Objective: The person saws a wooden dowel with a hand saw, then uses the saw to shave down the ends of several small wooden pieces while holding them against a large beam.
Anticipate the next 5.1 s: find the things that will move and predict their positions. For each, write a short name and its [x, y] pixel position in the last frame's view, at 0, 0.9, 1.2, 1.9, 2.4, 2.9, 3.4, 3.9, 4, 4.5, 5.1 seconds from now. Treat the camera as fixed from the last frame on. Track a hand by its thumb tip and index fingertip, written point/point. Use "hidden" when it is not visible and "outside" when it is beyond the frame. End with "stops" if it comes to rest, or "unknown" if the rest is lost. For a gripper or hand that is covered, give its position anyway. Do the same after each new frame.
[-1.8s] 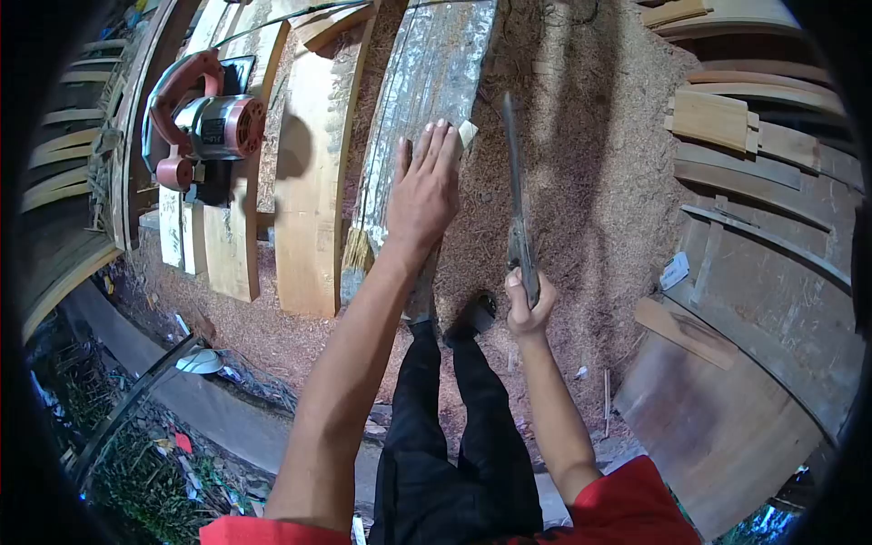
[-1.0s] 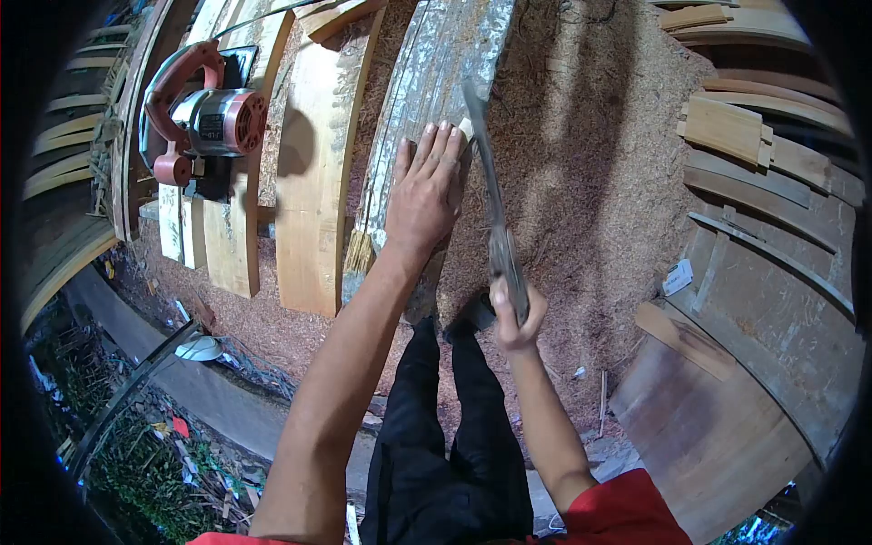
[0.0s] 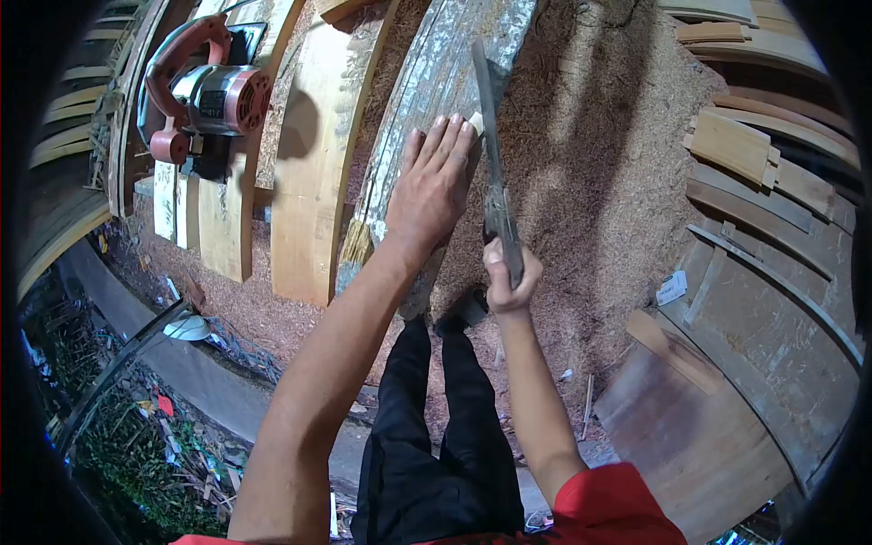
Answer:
hand saw: [496, 177] [503, 199] [492, 217] [517, 255] [490, 268] [473, 257] [480, 262] [478, 250] [474, 246] [479, 229] [481, 223]
pale wooden dowel: [474, 125] [456, 109] [455, 110] [413, 237] [468, 160] [456, 168] [455, 168] [443, 156] [446, 151] stops
left hand: [460, 169]/[465, 126] [449, 153]/[449, 110] [443, 156]/[452, 109] [470, 185]/[497, 142] [447, 202]/[464, 159] [439, 170]/[422, 127] [431, 170]/[394, 132] [429, 168]/[406, 128] [436, 171]/[425, 132] [442, 182]/[438, 146] [438, 179]/[438, 143]
right hand: [492, 254]/[488, 256] [500, 285]/[498, 285] [500, 290]/[499, 293] [497, 332]/[497, 333] [477, 344]/[477, 346] [464, 329]/[465, 329] [469, 333]/[468, 333] [474, 318]/[481, 326] [474, 311]/[480, 318] [478, 306]/[479, 308] [482, 301]/[483, 303]

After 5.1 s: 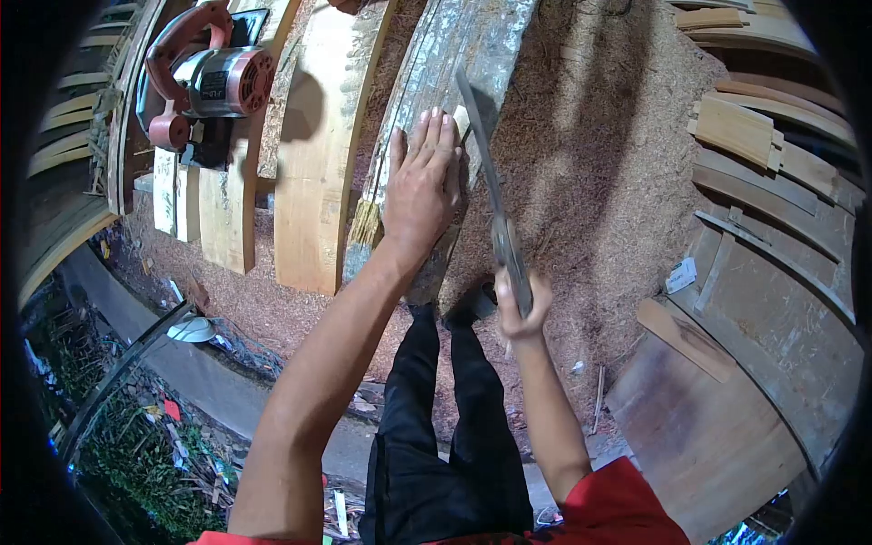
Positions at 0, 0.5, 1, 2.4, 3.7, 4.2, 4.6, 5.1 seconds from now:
hand saw: [496, 200] [490, 184] [503, 226] [488, 175] [498, 216] [484, 175] [498, 209] [487, 169]
right hand: [499, 281]/[500, 284] [493, 265]/[492, 269] [502, 304]/[501, 301] [494, 255]/[493, 257] [498, 299]/[497, 301] [486, 253]/[485, 255] [499, 291]/[501, 292] [490, 251]/[491, 254]

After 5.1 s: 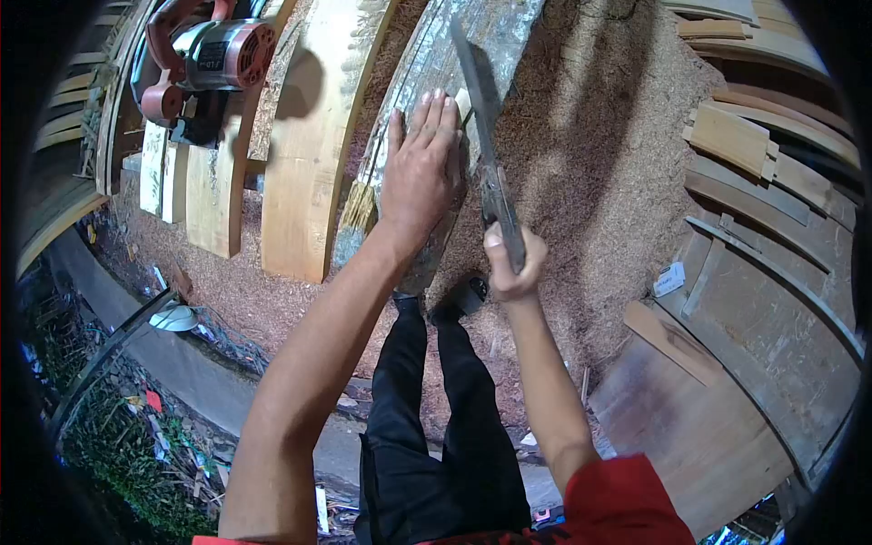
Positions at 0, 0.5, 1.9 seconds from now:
hand saw: [488, 157] [499, 208] [526, 221]
right hand: [488, 240]/[488, 244] [496, 299]/[497, 298] [553, 315]/[550, 330]

